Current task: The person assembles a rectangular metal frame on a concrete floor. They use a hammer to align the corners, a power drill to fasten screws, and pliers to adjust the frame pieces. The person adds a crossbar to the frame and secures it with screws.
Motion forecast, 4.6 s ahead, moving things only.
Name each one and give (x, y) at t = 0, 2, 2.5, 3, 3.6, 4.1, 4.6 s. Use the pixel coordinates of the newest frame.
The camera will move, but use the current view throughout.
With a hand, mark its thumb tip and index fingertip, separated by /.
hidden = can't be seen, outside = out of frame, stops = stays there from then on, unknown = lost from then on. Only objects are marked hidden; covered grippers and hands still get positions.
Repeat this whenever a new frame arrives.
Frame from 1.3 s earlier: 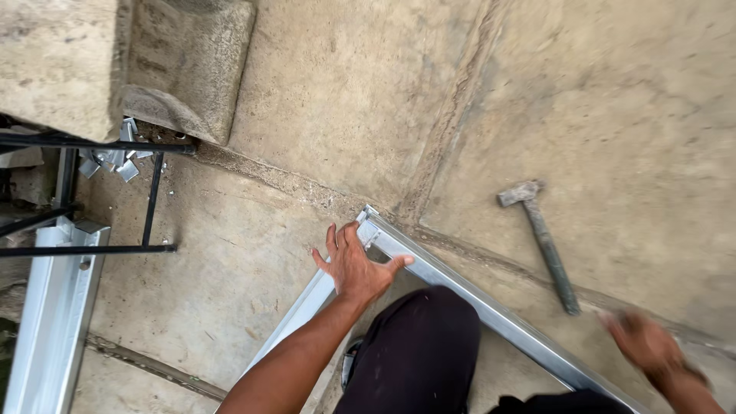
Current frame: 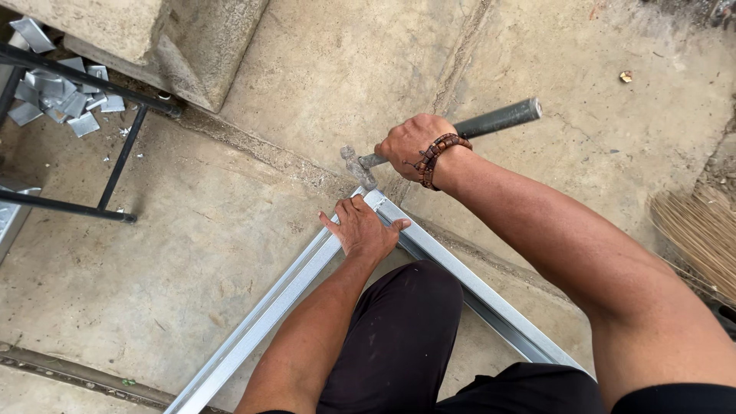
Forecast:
hammer with grey handle: (431, 140) (504, 248) stops
red power drill: hidden outside outside outside outside (536, 245) (470, 204)
silver metal frame with crossbar: (397, 221) hidden hidden hidden (464, 293) (397, 213) (384, 205)
right hand: (398, 152)/(387, 153) outside outside outside outside (578, 297)/(567, 275) (504, 239)/(504, 219)

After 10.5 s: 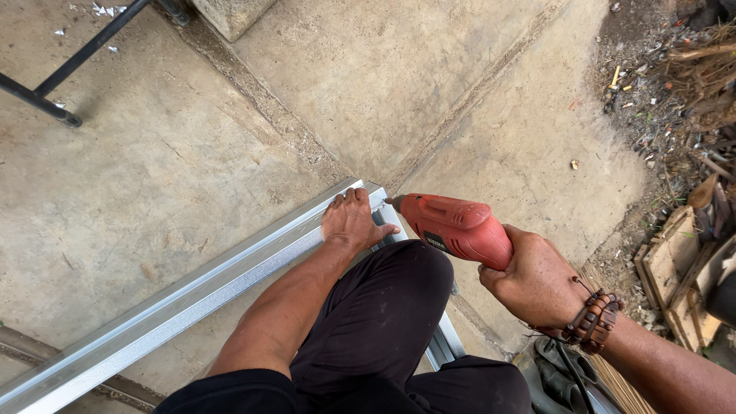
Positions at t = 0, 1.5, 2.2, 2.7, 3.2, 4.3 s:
red power drill: (458, 229) (454, 226) (454, 229) (534, 276) (529, 404) outside
silver metal frame with crossbar: (377, 201) (376, 201) (376, 199) (379, 215) (405, 301) (404, 333)
left hand: (398, 234)/(358, 198) (399, 234)/(356, 196) (398, 232)/(355, 192) (390, 230)/(348, 185) (352, 207)/(333, 149) (362, 265)/(373, 245)
right hand: (481, 269)/(489, 245) (479, 266)/(486, 243) (477, 265)/(483, 248) (545, 332)/(550, 301) outside outside

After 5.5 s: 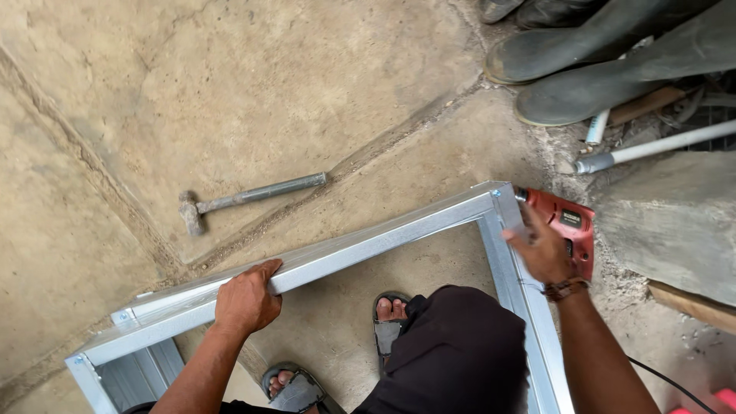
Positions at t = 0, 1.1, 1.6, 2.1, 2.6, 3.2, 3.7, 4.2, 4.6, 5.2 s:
silver metal frame with crossbar: (357, 247) (353, 260) (364, 256) (316, 274) (351, 326) stops
left hand: (269, 295)/(277, 261) (289, 301)/(283, 267) (156, 395)/(87, 401) (173, 392)/(116, 407) outside/(144, 405) outside outside outside outside outside
right hand: (511, 233)/(528, 214) (526, 237)/(536, 222) (523, 222)/(535, 205) (497, 237)/(517, 204) outside outside outside outside outside outside

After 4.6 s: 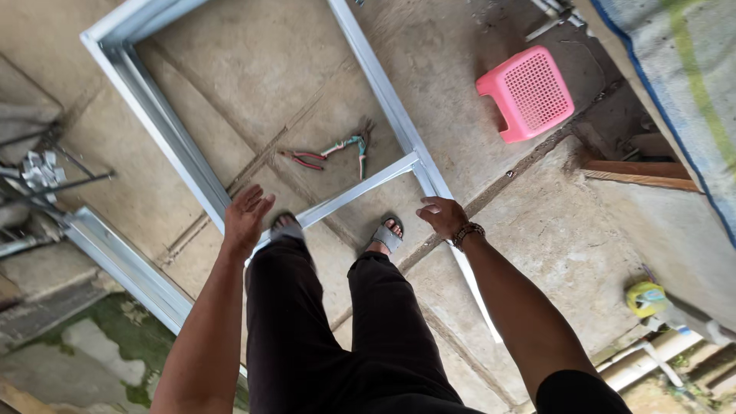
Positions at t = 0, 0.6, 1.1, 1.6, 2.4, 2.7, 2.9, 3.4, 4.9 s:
silver metal frame with crossbar: (333, 201) (333, 201) (338, 196) (332, 194) (337, 200) (335, 201) (335, 201) (328, 204) (323, 165)
left hand: (275, 194)/(260, 183) (292, 299)/(262, 302) (291, 283)/(272, 289) (272, 295)/(266, 294) (280, 294)/(273, 291) (277, 295)/(271, 293) (276, 295)/(271, 294) (275, 293)/(267, 297) (272, 288)/(266, 275)
right hand: (415, 212)/(422, 198) (456, 223)/(475, 208) (452, 207)/(475, 206) (467, 206)/(470, 205) (470, 215)/(477, 212) (476, 217)/(479, 216) (486, 215)/(488, 220) (472, 218)/(477, 216) (477, 134)/(474, 139)

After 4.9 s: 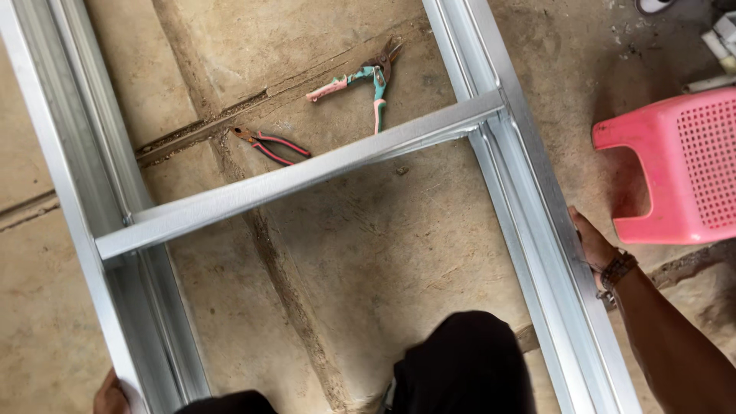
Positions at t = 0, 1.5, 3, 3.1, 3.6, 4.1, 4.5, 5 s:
silver metal frame with crossbar: (305, 174) (336, 184) (340, 185) (355, 179) (412, 151) (465, 132) (461, 141) (467, 147)
left hand: (123, 364)/(131, 332) (163, 329)/(176, 314) (312, 217)/(274, 181) (362, 187)/(337, 144) (480, 163)/(464, 130) (446, 152)/(442, 137) (457, 155)/(453, 129) (467, 155)/(459, 133)
right hand: (570, 209)/(551, 218) (578, 192)/(591, 217) (552, 216)/(583, 194) (551, 219)/(590, 196) (533, 193)/(567, 169) (500, 174)/(512, 147) (558, 125)/(511, 137) (509, 99)/(480, 108)

